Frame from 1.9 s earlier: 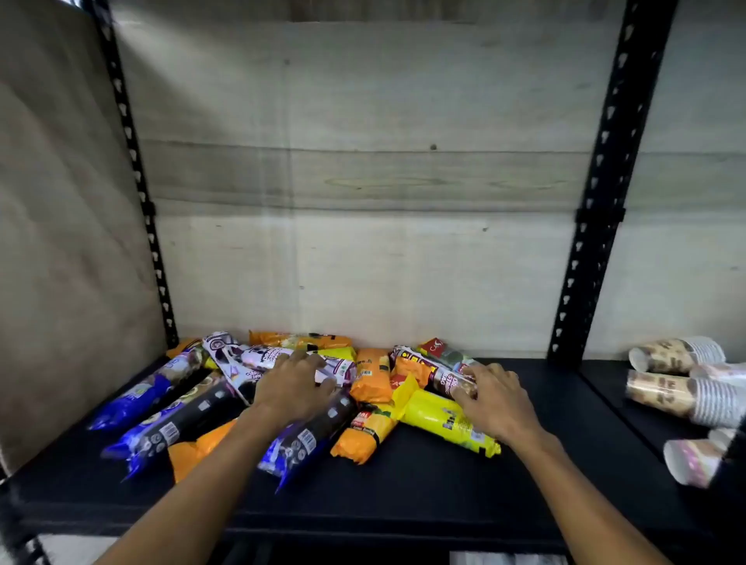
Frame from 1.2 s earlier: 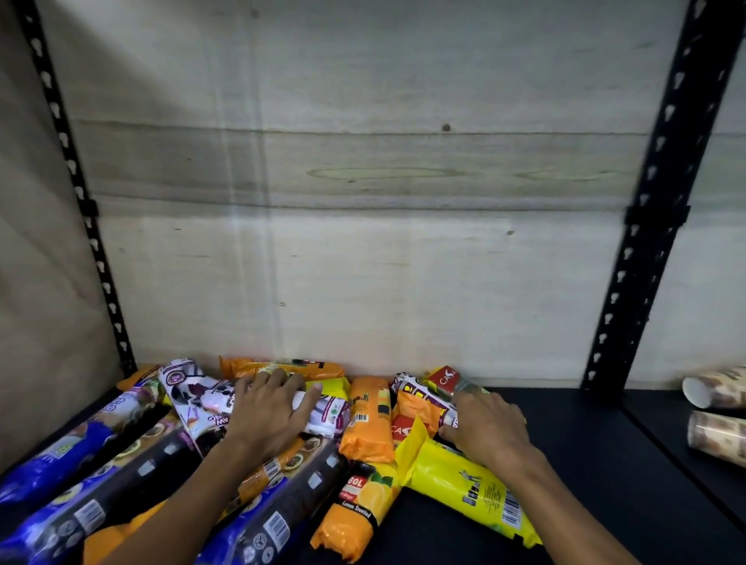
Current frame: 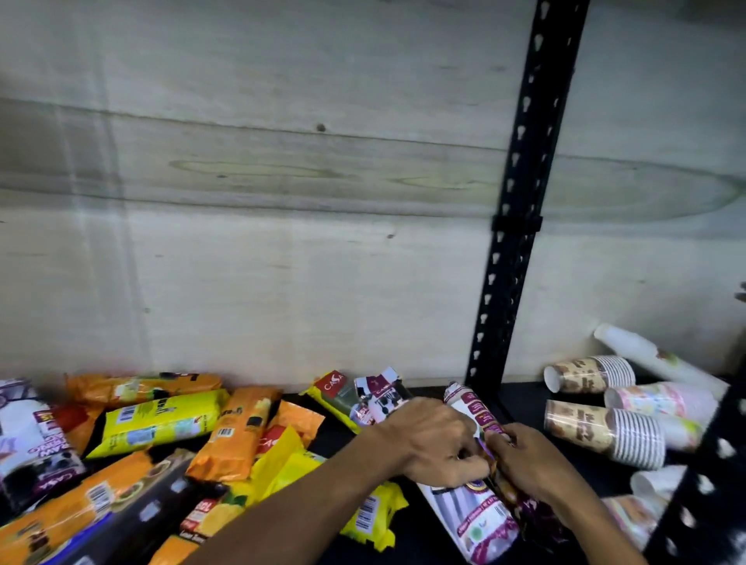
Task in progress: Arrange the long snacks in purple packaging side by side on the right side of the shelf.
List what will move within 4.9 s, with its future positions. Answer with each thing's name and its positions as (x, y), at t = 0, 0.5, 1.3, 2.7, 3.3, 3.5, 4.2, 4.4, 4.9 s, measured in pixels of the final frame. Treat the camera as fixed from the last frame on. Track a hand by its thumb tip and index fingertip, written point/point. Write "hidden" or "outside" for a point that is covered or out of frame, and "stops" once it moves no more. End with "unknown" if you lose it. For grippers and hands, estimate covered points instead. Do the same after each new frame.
long purple and white pack: (495, 448) (520, 466) (519, 469) (519, 523) outside outside outside outside (502, 498)
long purple and white pack: (443, 472) (463, 487) (454, 487) (450, 484) (435, 464) (442, 455) (436, 485) (433, 485) (449, 484)
left hand: (483, 457)/(449, 461) (498, 486)/(471, 461) (474, 499)/(435, 420) (474, 505)/(430, 425) (399, 480)/(389, 453) (396, 487)/(388, 472) (392, 488)/(384, 475) (394, 489)/(384, 474) (465, 505)/(432, 443)
right hand: (485, 430)/(491, 456) (500, 435)/(510, 468) (461, 408)/(485, 400) (496, 460)/(517, 495) (409, 483)/(444, 444) (414, 488)/(447, 443) (450, 462)/(453, 472) (432, 463)/(450, 481) (470, 451)/(476, 420)

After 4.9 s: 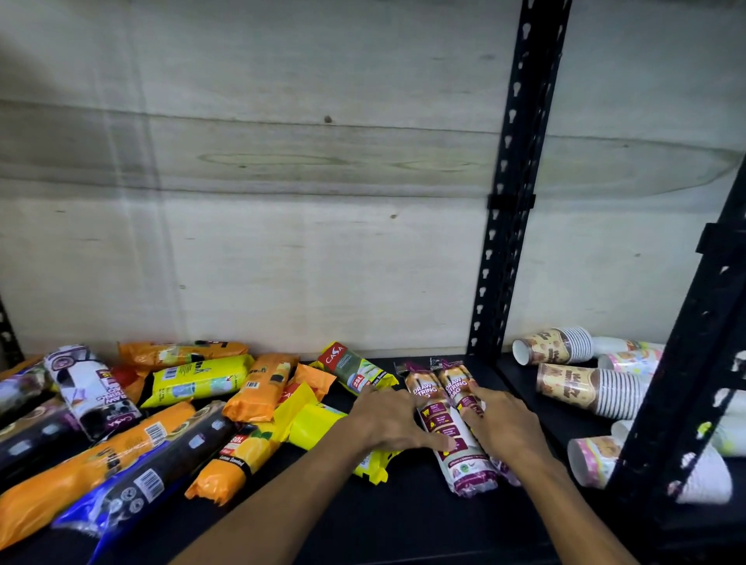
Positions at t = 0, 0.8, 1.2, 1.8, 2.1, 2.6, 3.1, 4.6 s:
long purple and white pack: (471, 408) (478, 382) (476, 408) stops
long purple and white pack: (445, 429) (463, 425) (442, 414) stops
long purple and white pack: (93, 391) (93, 391) (93, 391) (91, 383) (101, 371) (123, 368) (221, 403) (425, 410)
left hand: (456, 442)/(431, 397) (444, 413)/(421, 389) (209, 371)/(201, 376) (123, 386)/(64, 375) (118, 389)/(77, 360) (121, 372)/(119, 335) (198, 410)/(219, 368) (297, 415)/(291, 382)
right hand: (464, 402)/(471, 378) (462, 388)/(471, 378) (227, 403)/(254, 374) (213, 419)/(240, 372) (215, 420)/(241, 373) (221, 396)/(240, 379) (264, 341)/(275, 344) (413, 428)/(453, 407)

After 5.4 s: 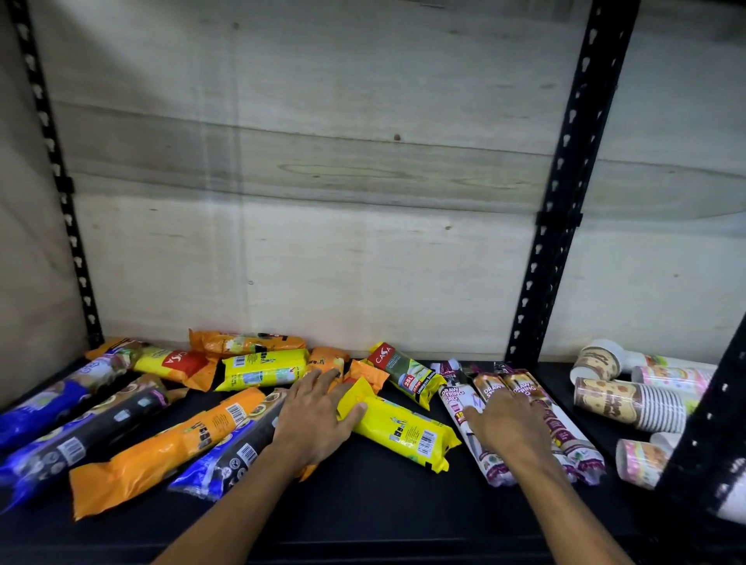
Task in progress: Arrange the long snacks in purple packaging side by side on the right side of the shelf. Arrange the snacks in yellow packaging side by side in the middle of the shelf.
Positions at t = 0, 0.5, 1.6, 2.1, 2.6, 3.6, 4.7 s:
long purple and white pack: (473, 425) (468, 414) (485, 434) (489, 430) stops
yellow pack with barcode: (399, 428) (399, 428) (399, 428) (375, 419) (414, 411) (490, 361) (150, 359)
yellow and green CASA pack: (404, 373) (404, 373) (404, 373) (404, 373) (404, 373) (414, 377) (85, 396)
left hand: (365, 403)/(351, 375) (363, 404)/(351, 374) (362, 402)/(351, 375) (292, 399)/(275, 383) (345, 381)/(319, 360) (431, 366)/(398, 344) (132, 380)/(87, 366)
right hand: (467, 406)/(494, 405) (449, 415)/(478, 393) (493, 398)/(492, 392) (374, 437)/(400, 405) (402, 415)/(439, 406) (476, 366)/(512, 376) (143, 381)/(201, 358)

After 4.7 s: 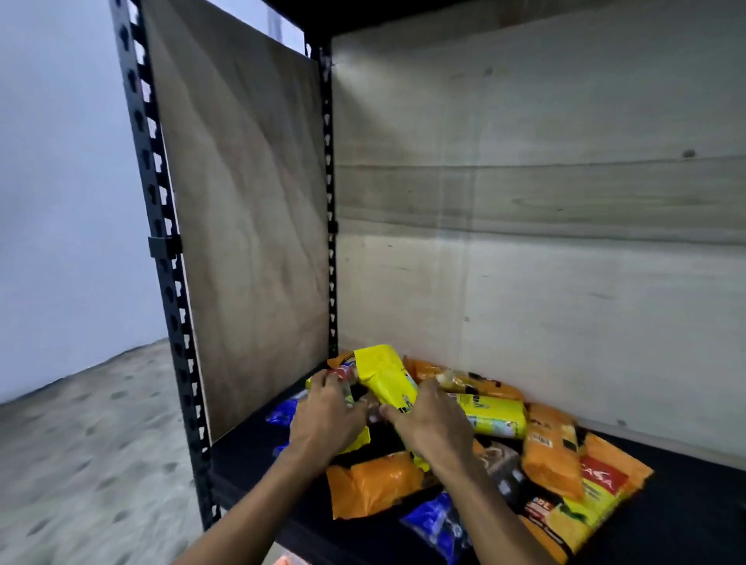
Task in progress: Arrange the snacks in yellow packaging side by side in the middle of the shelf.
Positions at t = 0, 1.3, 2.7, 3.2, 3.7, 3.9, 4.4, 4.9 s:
yellow pack with barcode: (390, 384) (389, 404) stops
orange CASA pack: (551, 450) (557, 450) (641, 506) (648, 519) (645, 544) (665, 557) outside outside
orange CASA pack: (583, 499) (567, 513) outside outside outside outside outside outside
left hand: (374, 400)/(341, 378) (547, 437)/(506, 430) (634, 556)/(633, 497) outside/(641, 517) (647, 533)/(622, 493) (672, 550)/(635, 501) (699, 564)/(652, 506) (601, 478)/(583, 461)
right hand: (381, 402)/(424, 390) (614, 458)/(653, 475) (745, 517)/outside (735, 511)/outside (704, 531)/(743, 535) (721, 535)/outside (739, 549)/outside (612, 489)/(624, 468)

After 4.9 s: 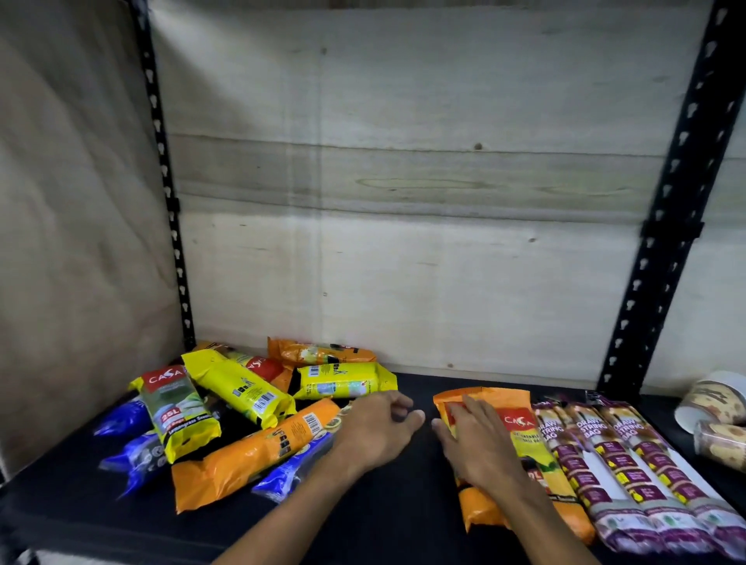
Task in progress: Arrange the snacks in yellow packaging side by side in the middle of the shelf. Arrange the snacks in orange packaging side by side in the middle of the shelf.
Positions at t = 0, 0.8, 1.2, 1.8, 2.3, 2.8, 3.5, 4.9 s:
orange CASA pack: (322, 353) (321, 352) (319, 349) (339, 295) (447, 370) (488, 418) (504, 455) (510, 450)
blue and black pack: (297, 466) (297, 466) (297, 466) (297, 466) (297, 466) (297, 466) (297, 466) (312, 432)
left hand: (422, 409)/(413, 400) (370, 359)/(366, 345) (360, 345)/(358, 339) (342, 261)/(340, 258) (447, 361)/(453, 353) (417, 452)/(411, 425) (415, 452)/(409, 425) (322, 450)/(305, 400)
right hand: (434, 417)/(446, 399) (433, 421)/(438, 398) (435, 422)/(438, 399) (432, 418)/(436, 406) (451, 351)/(428, 370) (471, 386)/(473, 402) (486, 440)/(506, 438) (369, 453)/(391, 427)

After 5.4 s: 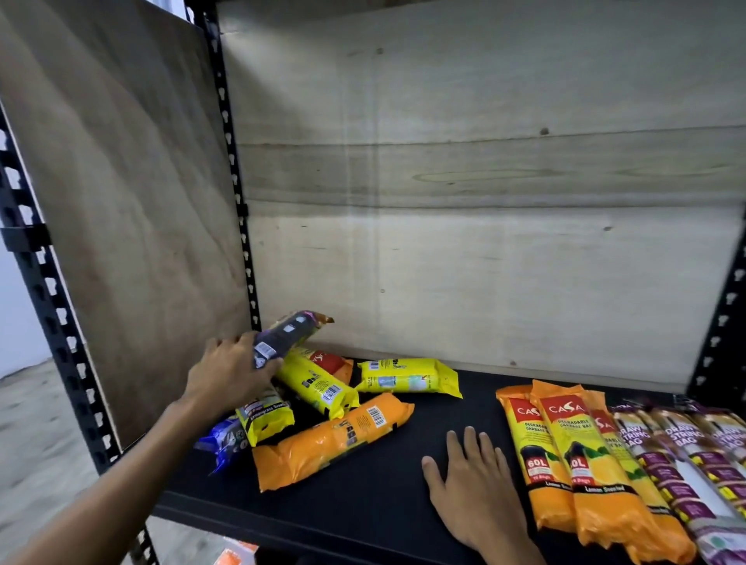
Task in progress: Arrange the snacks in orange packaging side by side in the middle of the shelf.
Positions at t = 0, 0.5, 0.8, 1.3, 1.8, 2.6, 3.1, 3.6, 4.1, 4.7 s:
orange CASA pack: (324, 362) (324, 362) (324, 362) (324, 362) (324, 362) (310, 350) (308, 349) (324, 339) (347, 310) (450, 382)
blue and black pack: (266, 347) (212, 375) (197, 376) (182, 403) stops
left hand: (280, 358)/(255, 341) (217, 370)/(196, 378) (224, 345)/(200, 353) (284, 355)/(267, 360) (339, 401)/(330, 369) (324, 397)/(326, 374) (321, 394)/(326, 373) (322, 396)/(327, 372) (319, 383)/(318, 369) (433, 384)/(416, 356)
right hand: (428, 450)/(453, 422) (425, 446)/(450, 418) (424, 445)/(449, 417) (425, 444)/(449, 419) (378, 362)/(392, 358) (323, 344)/(340, 352) (323, 346)/(337, 356) (350, 330)/(352, 333) (376, 298)/(379, 303) (467, 339)/(466, 339)

